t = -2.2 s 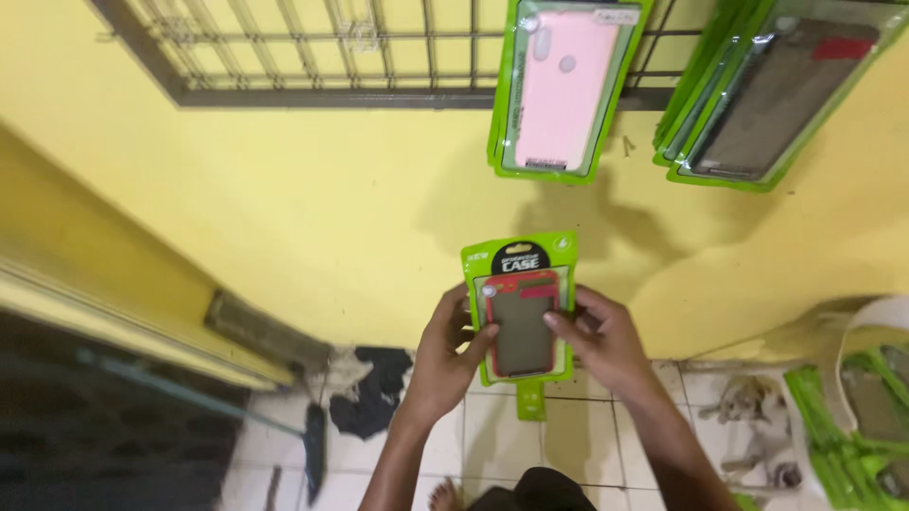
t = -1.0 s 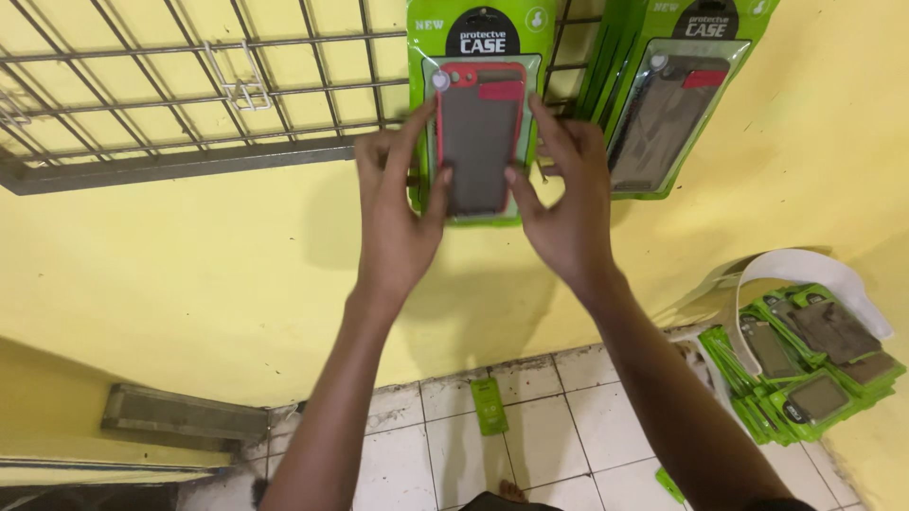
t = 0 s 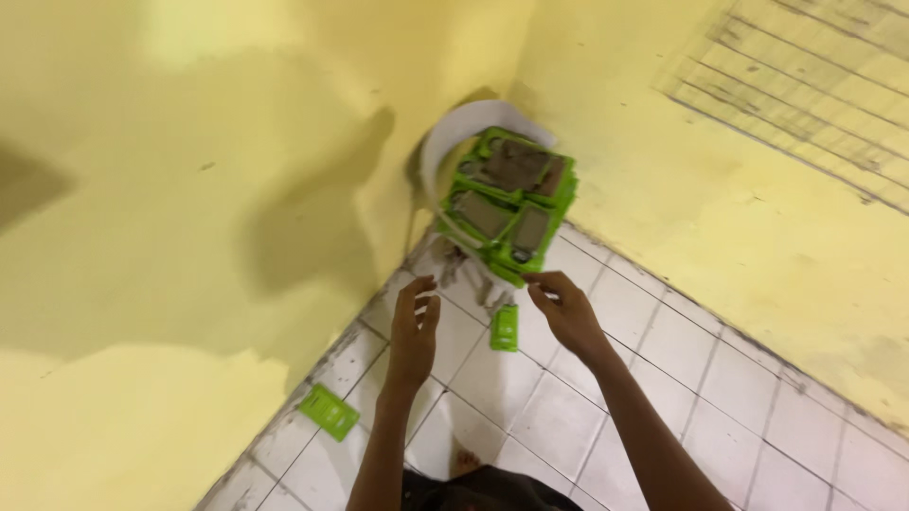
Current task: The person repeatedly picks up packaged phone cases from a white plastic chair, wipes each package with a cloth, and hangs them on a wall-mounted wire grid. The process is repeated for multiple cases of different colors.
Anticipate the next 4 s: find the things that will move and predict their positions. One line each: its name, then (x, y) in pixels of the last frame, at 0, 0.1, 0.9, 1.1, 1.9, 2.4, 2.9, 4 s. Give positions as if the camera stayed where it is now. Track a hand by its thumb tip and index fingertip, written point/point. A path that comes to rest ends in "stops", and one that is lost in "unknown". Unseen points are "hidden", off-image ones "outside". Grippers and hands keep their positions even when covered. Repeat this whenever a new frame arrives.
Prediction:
pink Hello Kitty case in green package: hidden hidden hidden hidden (504, 106) (505, 94) (584, 52) (584, 61)
gray-brown cloth: (514, 166) (514, 166) (514, 166) (496, 144) (553, 43) (596, 47) (569, 5) (647, 78)
left hand: (434, 299)/(431, 280) (446, 280)/(443, 263) (484, 123)/(476, 123) (488, 131)/(478, 132) (520, 108)/(489, 117) (525, 91)/(491, 96) (571, 45)/(567, 43) (570, 72)/(537, 71)
right hand: (533, 288)/(528, 277) (544, 267)/(539, 258) (538, 108)/(533, 104) (521, 112)/(517, 99) outside/(549, 4) (603, 13)/(588, 19) (582, 13)/outside (640, 57)/(618, 72)

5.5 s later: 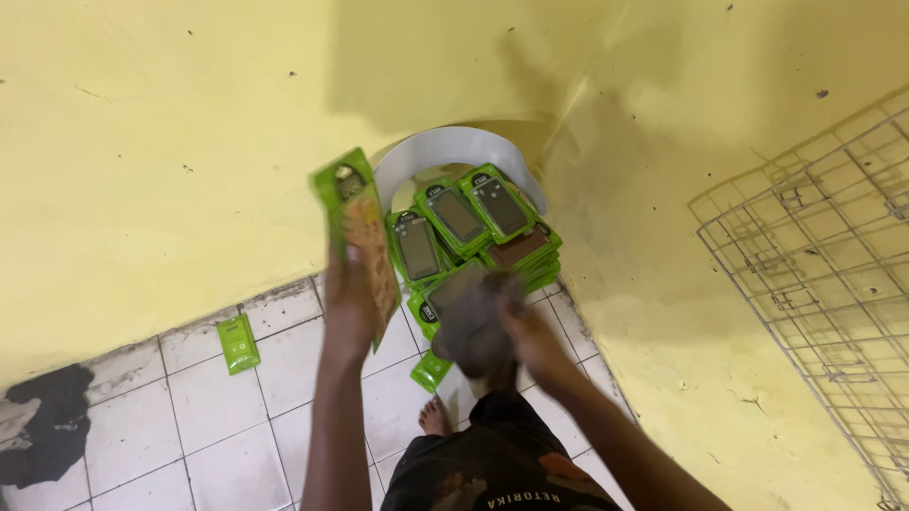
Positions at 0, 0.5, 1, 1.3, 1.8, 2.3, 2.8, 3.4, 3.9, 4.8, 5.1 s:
pink Hello Kitty case in green package: (361, 248) (426, 267) (427, 259) (433, 255) (410, 287) (370, 322) (188, 416) outside outside outside outside
gray-brown cloth: (479, 326) (507, 219) (508, 209) (477, 223) (453, 235) (453, 277) stops
left hand: (354, 242)/(347, 210) (428, 289)/(442, 240) (401, 248)/(408, 244) (407, 243)/(410, 241) (381, 277)/(387, 275) (328, 318)/(337, 304) (100, 438)/(110, 428) outside unknown
right hand: (499, 295)/(480, 307) (561, 172)/(529, 167) (513, 188)/(507, 191) (476, 212)/(471, 212) (479, 226)/(477, 205) (387, 264)/(388, 261) (170, 371)/(168, 371) outside outside unknown

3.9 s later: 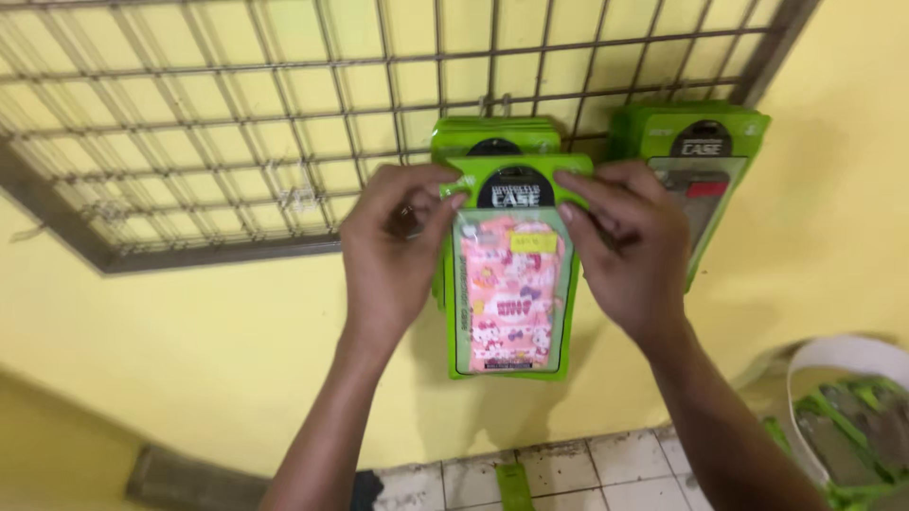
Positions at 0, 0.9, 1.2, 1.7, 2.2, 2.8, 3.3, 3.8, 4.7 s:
pink Hello Kitty case in green package: (511, 270) (484, 245) (488, 250) (506, 230) (485, 192) hidden hidden hidden hidden
gray-brown cloth: outside outside outside outside outside outside outside (893, 322) outside
left hand: (461, 204)/(452, 177) (421, 175)/(414, 162) (427, 190)/(420, 171) (449, 199)/(440, 180) (635, 369)/(642, 353) (815, 366)/(812, 351) (877, 319)/(864, 312) (878, 327)/(858, 320) (862, 331)/(821, 326)
right hand: (565, 210)/(564, 177) (526, 191)/(519, 150) (541, 204)/(534, 164) (563, 214)/(559, 172) (721, 359)/(715, 322) outside outside (903, 336)/(887, 293) outside

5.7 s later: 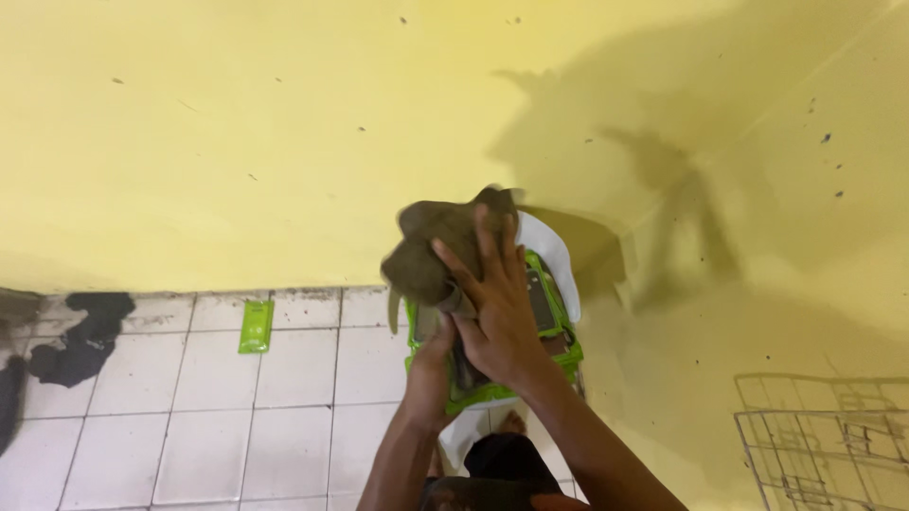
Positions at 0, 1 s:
gray-brown cloth: (443, 255) (479, 373)
smoky gray phone case in green package: (443, 305) (382, 268)
left hand: (442, 317)/(468, 294) (340, 280)/(388, 258)
right hand: (441, 294)/(432, 241) (480, 393)/(474, 348)

